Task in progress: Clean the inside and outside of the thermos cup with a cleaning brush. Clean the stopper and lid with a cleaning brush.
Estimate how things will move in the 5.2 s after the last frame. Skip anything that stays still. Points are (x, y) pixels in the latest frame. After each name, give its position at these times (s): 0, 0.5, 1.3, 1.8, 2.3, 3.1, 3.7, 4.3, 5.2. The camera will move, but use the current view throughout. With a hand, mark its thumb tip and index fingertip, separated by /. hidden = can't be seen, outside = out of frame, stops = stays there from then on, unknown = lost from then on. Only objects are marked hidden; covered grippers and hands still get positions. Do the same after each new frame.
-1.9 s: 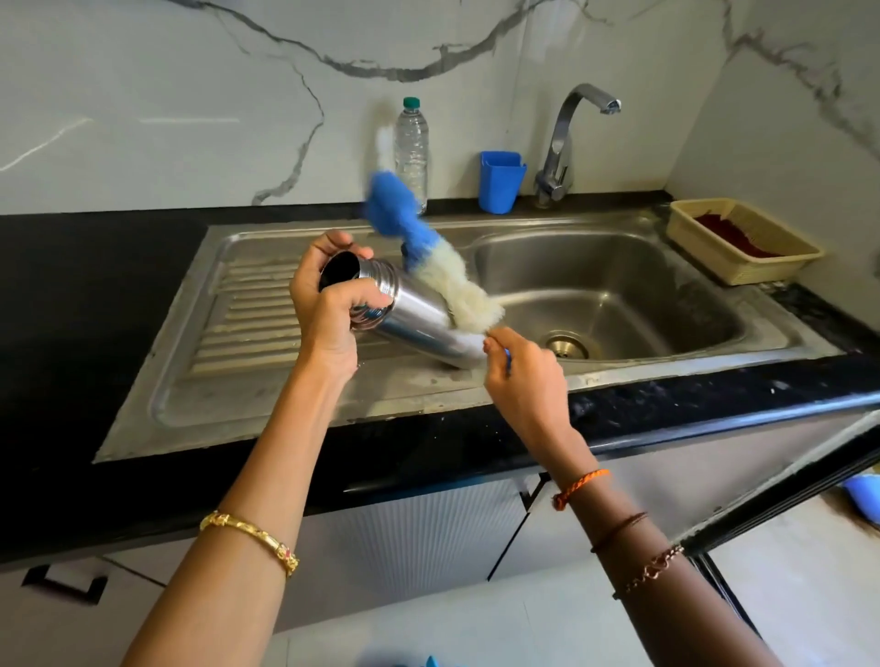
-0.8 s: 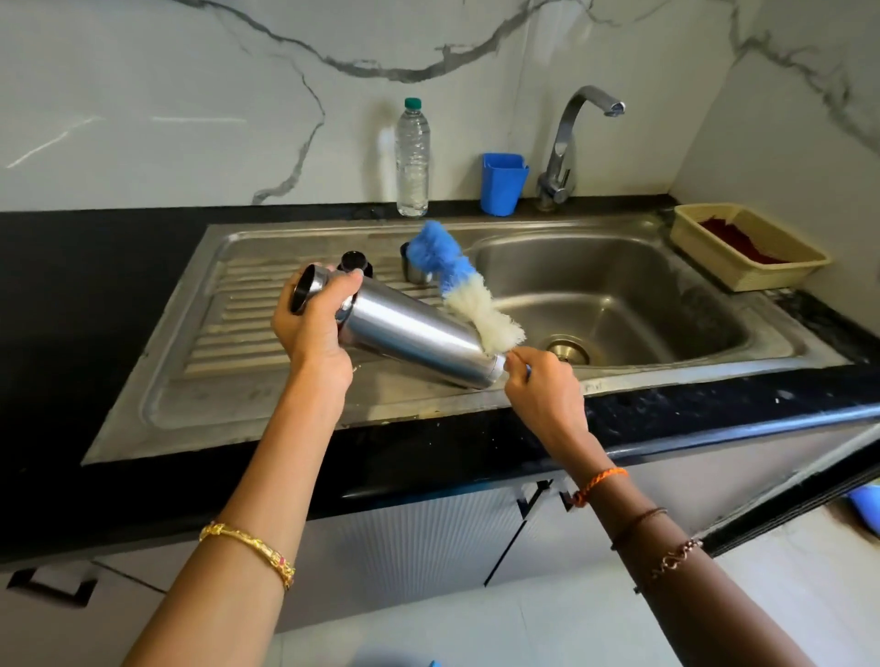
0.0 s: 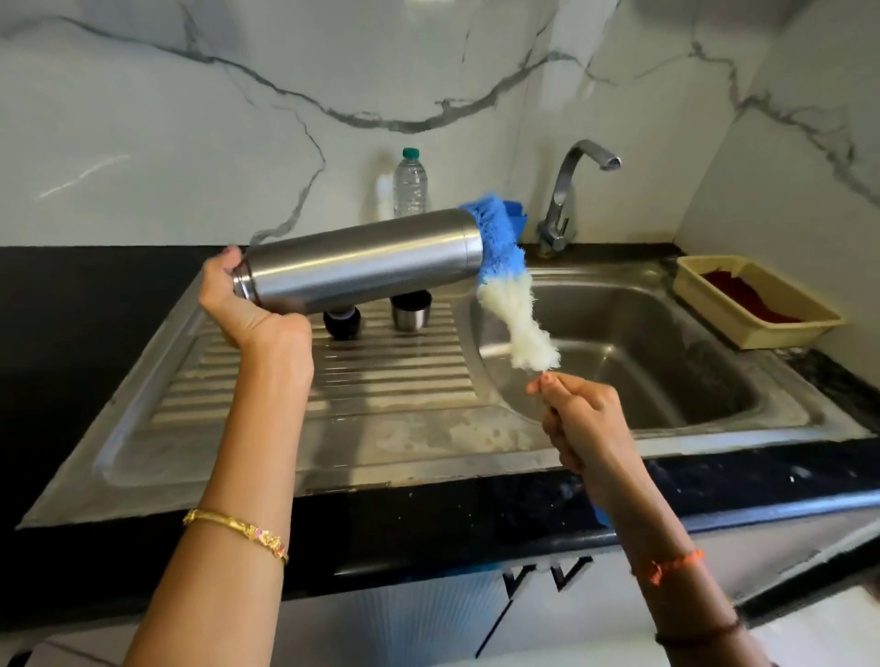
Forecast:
stainless steel thermos body: (360, 261) (393, 261) (449, 269) (440, 244) (409, 246) (221, 276) (241, 266) (239, 264) (224, 265)
blue and white bottle brush: (510, 303) (538, 319) (588, 295) (596, 294) (523, 344) (339, 250) (340, 244) (356, 251) (426, 253)
black thermos stopper: (342, 322) (342, 322) (342, 322) (342, 322) (342, 322) (342, 322) (342, 322) (342, 322) (362, 264)
left hand: (240, 246)/(250, 256) (318, 228)/(313, 239) (396, 232)/(391, 242) (390, 217)/(392, 229) (366, 203)/(351, 209) (234, 187)/(192, 173) (244, 179)/(211, 168) (232, 168)/(168, 141) (384, 282)/(351, 252)
right hand: (543, 379)/(525, 398) (572, 391)/(557, 408) (613, 365)/(598, 375) (626, 359)/(610, 370) (571, 396)/(559, 415) (372, 291)/(370, 303) (366, 290)/(360, 312) (380, 302)/(373, 314) (450, 312)/(431, 314)

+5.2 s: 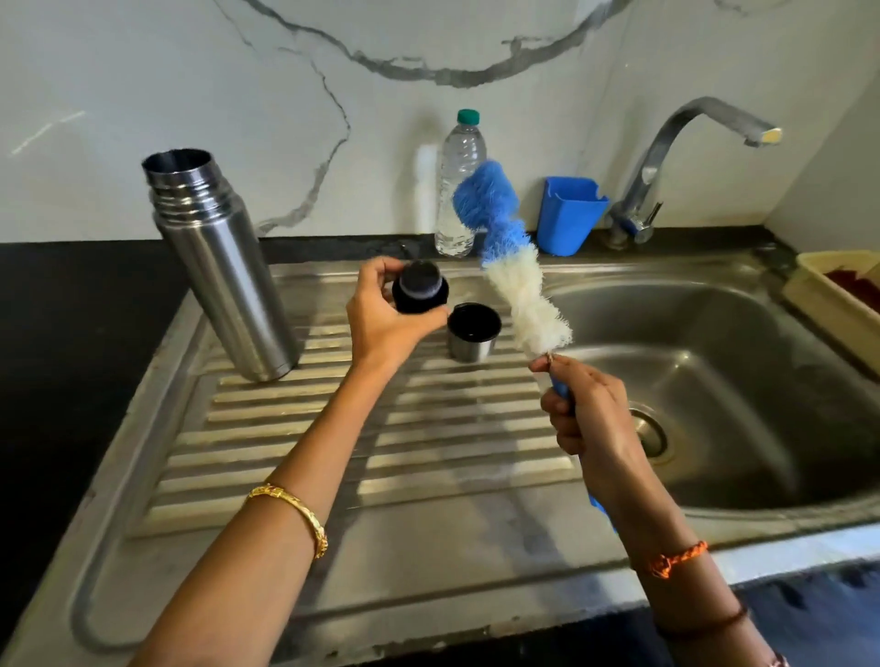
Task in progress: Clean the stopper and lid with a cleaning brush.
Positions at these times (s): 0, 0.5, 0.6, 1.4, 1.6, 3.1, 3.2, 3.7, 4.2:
blue and white bottle brush: (517, 278) (679, 258) (703, 249) (685, 254) (693, 260) (727, 237) (731, 261) (747, 244) (732, 251)
black thermos stopper: (419, 287) (588, 224) (605, 221) (610, 228) (601, 215) (639, 198) (614, 199) (614, 193) (653, 214)
left hand: (448, 310)/(404, 268) (581, 216)/(582, 224) (594, 209)/(592, 220) (600, 204)/(605, 202) (596, 192)/(596, 188) (650, 199)/(638, 165) (627, 199)/(605, 169) (591, 187)/(608, 185) (625, 209)/(650, 211)
right hand: (551, 362)/(528, 368) (730, 329)/(705, 348) (752, 317)/(729, 339) (731, 319)/(738, 358) (740, 327)/(755, 368) (775, 311)/(743, 317) (786, 340)/(758, 347) (790, 314)/(784, 338) (773, 322)/(760, 343)

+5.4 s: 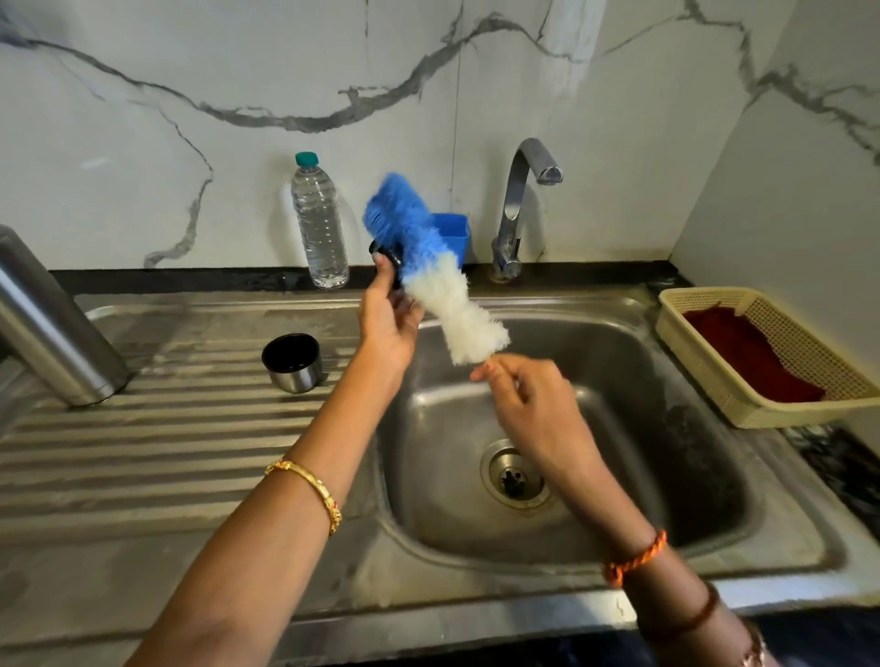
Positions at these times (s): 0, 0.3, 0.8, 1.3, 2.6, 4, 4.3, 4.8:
blue and white bottle brush: (440, 286) (479, 285) (483, 286) (476, 296) (482, 265) (441, 312) (455, 271) (454, 291)
black thermos stopper: (386, 256) (410, 268) (421, 260) (404, 260) (415, 246) (358, 247) (392, 246) (364, 230)
left hand: (389, 253)/(411, 258) (405, 258)/(412, 265) (433, 272)/(411, 245) (413, 266)/(382, 236) (415, 252)/(393, 219) (352, 229)/(362, 241) (377, 237)/(383, 251) (352, 223)/(359, 235)
right hand: (488, 364)/(464, 381) (529, 352)/(505, 363) (523, 359)/(500, 367) (522, 375)/(499, 381) (531, 342)/(515, 352) (487, 392)/(472, 390) (500, 344)/(483, 361) (501, 372)/(484, 390)

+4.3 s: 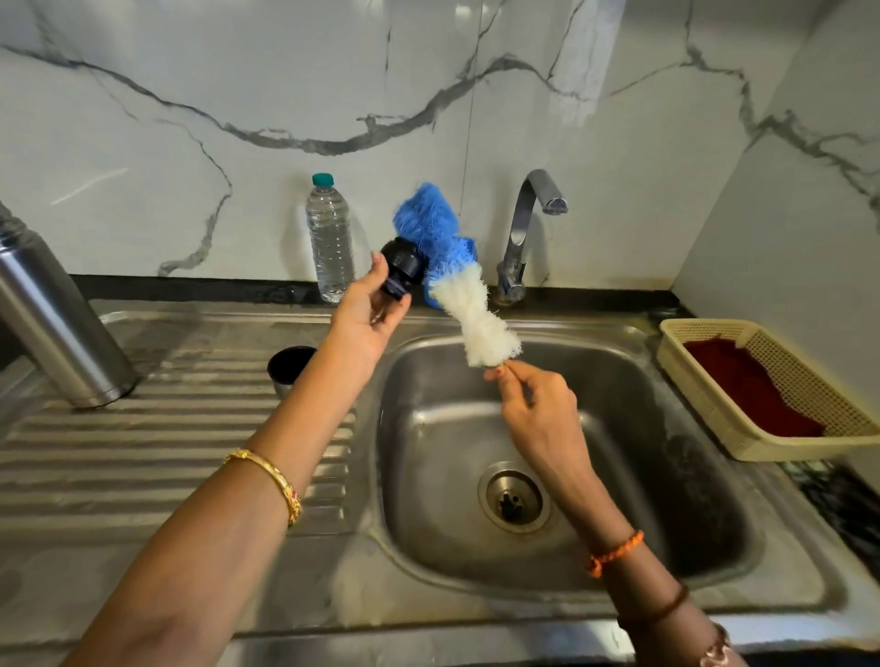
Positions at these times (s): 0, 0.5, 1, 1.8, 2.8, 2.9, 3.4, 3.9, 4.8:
blue and white bottle brush: (461, 294) (459, 313) (457, 332) (459, 313) (448, 318) (426, 337) (354, 343) (342, 312) (385, 329)
black thermos stopper: (400, 267) (374, 250) (386, 219) (375, 231) (381, 278) (352, 278) (295, 307) (164, 373) (186, 369)
left hand: (386, 258)/(392, 272) (363, 244)/(369, 256) (365, 219)/(368, 218) (352, 232)/(370, 239) (367, 279)/(357, 263) (336, 283)/(327, 274) (283, 302)/(270, 293) (189, 362)/(163, 341) (312, 380)/(283, 334)
right hand: (502, 367)/(484, 383) (502, 395)/(484, 412) (499, 403)/(481, 414) (501, 394)/(471, 408) (494, 394)/(466, 404) (475, 415)/(444, 428) (407, 411)/(376, 431) (387, 363)/(362, 374) (412, 387)/(393, 396)

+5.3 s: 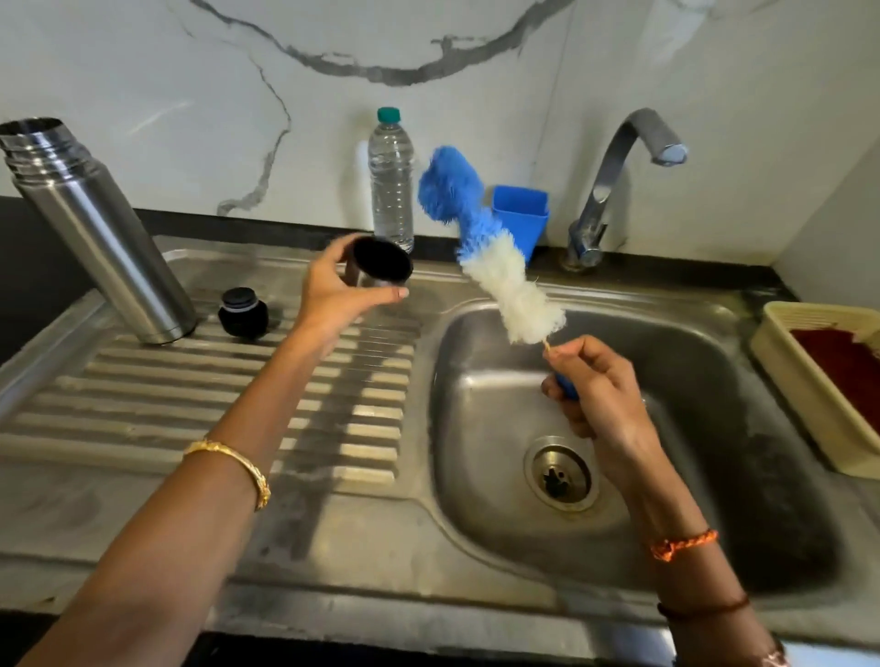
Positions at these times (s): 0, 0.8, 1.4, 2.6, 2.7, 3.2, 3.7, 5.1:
blue and white bottle brush: (496, 265) (559, 296) (574, 299) (569, 300) (577, 301) (577, 290) (601, 301) (587, 291)
steel cup-shaped thermos lid: (377, 265) (530, 231) (557, 214) (558, 225) (569, 231) (581, 208) (581, 208) (572, 227)
left hand: (405, 292)/(368, 238) (523, 197)/(522, 186) (543, 196)/(516, 190) (547, 209)/(520, 191) (547, 207)/(527, 192) (558, 174)/(528, 167) (543, 170)/(535, 173) (538, 171)/(538, 197)
right hand: (548, 350)/(551, 365) (629, 362)/(627, 387) (646, 371)/(623, 396) (647, 381)/(666, 418) (656, 383)/(661, 414) (637, 386)/(668, 421) (675, 386)/(671, 424) (647, 369)/(640, 408)

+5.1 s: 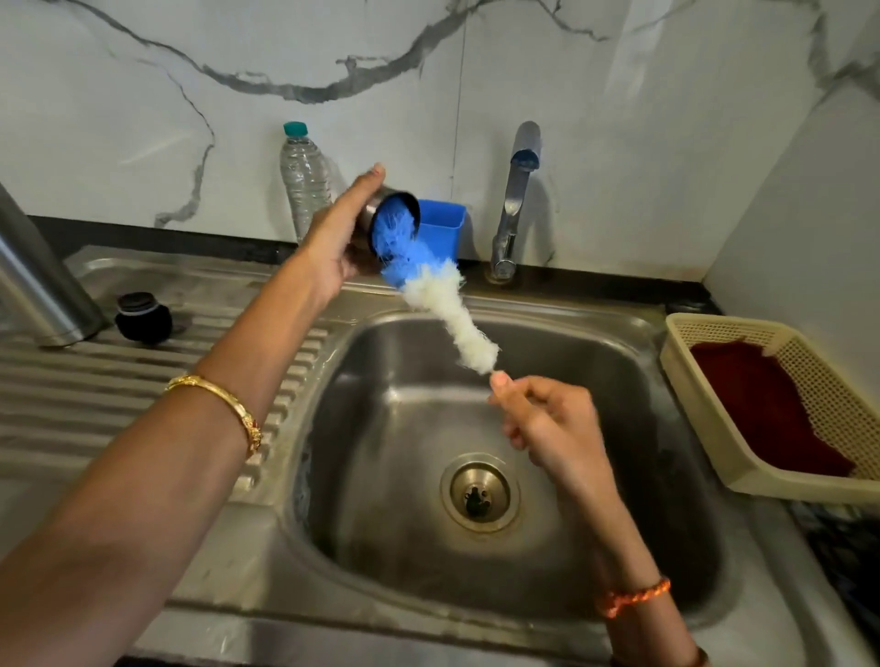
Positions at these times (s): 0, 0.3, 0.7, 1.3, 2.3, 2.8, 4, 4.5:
blue and white bottle brush: (437, 292) (448, 316) (506, 297) (466, 300) (474, 302) (433, 339) (473, 275) (485, 258)
steel cup-shaped thermos lid: (386, 221) (396, 239) (333, 215) (429, 224) (402, 245) (409, 196) (395, 217) (411, 205)
left hand: (392, 174)/(394, 199) (405, 192)/(399, 212) (308, 162)/(340, 197) (411, 181)/(417, 196) (388, 215)/(395, 229) (386, 173)/(392, 171) (381, 226)/(382, 215) (397, 219)/(394, 206)
right hand: (496, 371)/(493, 413) (480, 390)/(501, 423) (527, 376)/(524, 402) (490, 383)/(468, 396) (495, 400)/(469, 424) (472, 421)/(456, 448) (506, 377)/(483, 395) (508, 361)/(487, 378)

